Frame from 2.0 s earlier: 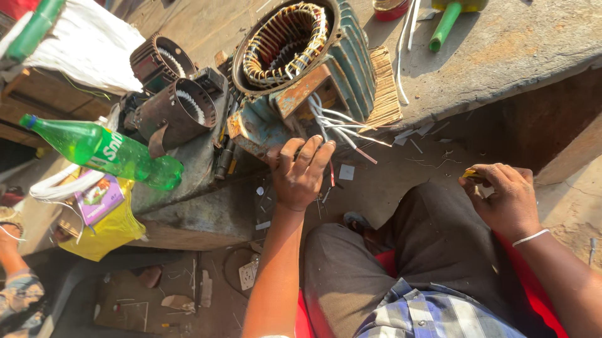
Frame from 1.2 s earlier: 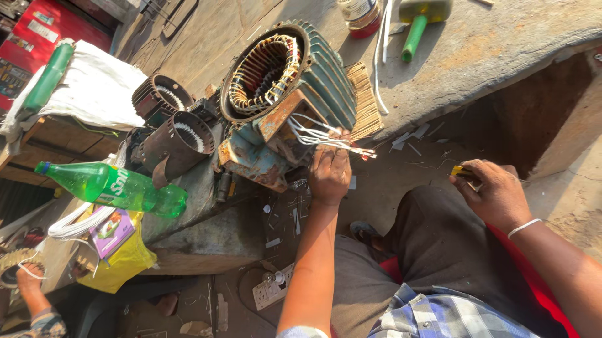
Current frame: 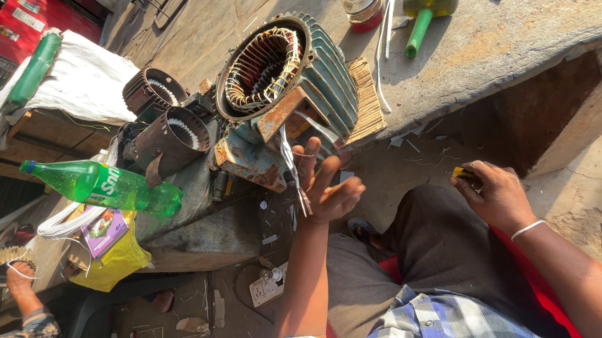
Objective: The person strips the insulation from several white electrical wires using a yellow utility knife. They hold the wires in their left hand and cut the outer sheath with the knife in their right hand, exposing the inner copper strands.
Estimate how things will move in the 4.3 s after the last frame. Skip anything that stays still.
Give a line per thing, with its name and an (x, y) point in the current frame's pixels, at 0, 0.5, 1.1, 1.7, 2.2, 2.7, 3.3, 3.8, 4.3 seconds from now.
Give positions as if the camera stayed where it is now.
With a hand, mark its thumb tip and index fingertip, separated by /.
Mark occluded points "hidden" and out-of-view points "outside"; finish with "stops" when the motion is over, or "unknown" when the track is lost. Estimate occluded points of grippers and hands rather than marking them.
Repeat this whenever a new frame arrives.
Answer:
yellow utility knife: (463, 175) (464, 174) (463, 175) (468, 158) (361, 128) (399, 188) (373, 166) (351, 146) (401, 158)
bundle of white wires: (292, 167) (274, 156) (290, 188) stops
single white wire with copper end: (320, 128) (320, 128) (320, 128) (335, 135) (338, 137) (339, 147) (340, 146) hidden hidden
left hand: (357, 184)/(347, 185) (223, 195)/(214, 175) (391, 286)/(386, 242) (313, 131)/(329, 121) (319, 134)/(330, 126) stops
right hand: (445, 176)/(454, 163) (446, 176)/(455, 164) (446, 177)/(455, 166) (451, 159)/(455, 144) (344, 143)/(351, 130) (376, 179)/(399, 167) (356, 164)/(373, 154) (360, 154)/(372, 152) (409, 171)/(394, 151)

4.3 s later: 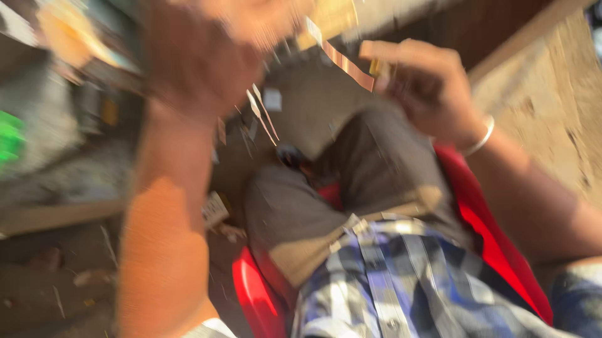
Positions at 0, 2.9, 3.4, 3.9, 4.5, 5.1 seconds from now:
yellow utility knife: (378, 68) hidden hidden (407, 40) (325, 13) (377, 17)

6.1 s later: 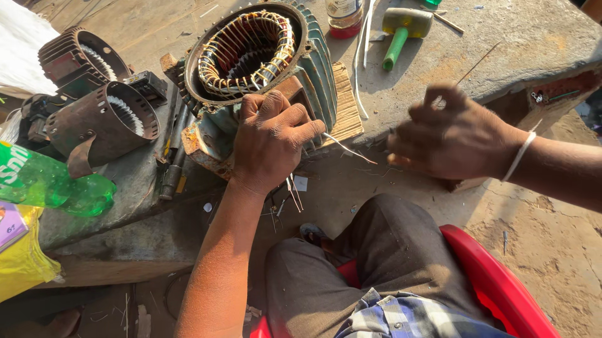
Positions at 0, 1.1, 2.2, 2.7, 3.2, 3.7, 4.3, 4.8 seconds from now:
yellow utility knife: (428, 117) (369, 187) (367, 187) (380, 136) (378, 132) (358, 126) (404, 182) (356, 141)
single white wire with copper end: (332, 139) (333, 131) (332, 129) (333, 121) (330, 115) (332, 125) (331, 136) (331, 132)
left hand: (307, 126)/(321, 127) (310, 128)/(321, 121) (305, 126)/(316, 118) (314, 118)/(316, 116) (314, 114)/(316, 111) (319, 121)/(319, 120) stops
right hand: (398, 161)/(405, 147) (359, 152)/(345, 130) (353, 154)/(340, 129) (373, 153)/(367, 120) (375, 149)/(372, 126) (353, 133)/(357, 125) (381, 189)/(404, 181) (346, 150)/(356, 132)

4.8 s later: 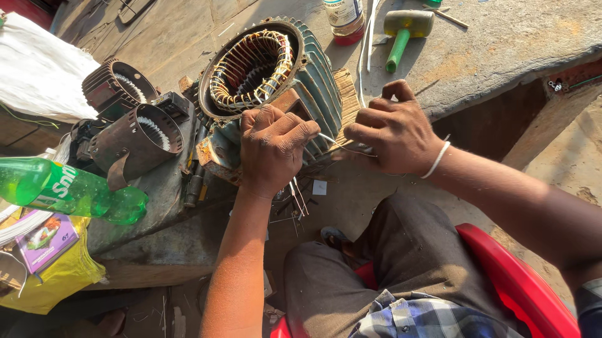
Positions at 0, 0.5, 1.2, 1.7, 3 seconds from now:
yellow utility knife: (353, 145) (389, 155) (325, 129) (357, 136) (438, 167)
single white wire with copper end: (327, 138) (314, 127) (307, 121) (313, 122) (329, 125)
left hand: (312, 129)/(317, 131) (307, 125)/(306, 122) (303, 122)/(302, 119) (304, 120)/(305, 118) (315, 128)/(319, 120)
right hand: (344, 154)/(352, 136) (391, 157)/(379, 144) (331, 148)/(311, 115) (356, 150)/(342, 128) (427, 121)/(417, 100)

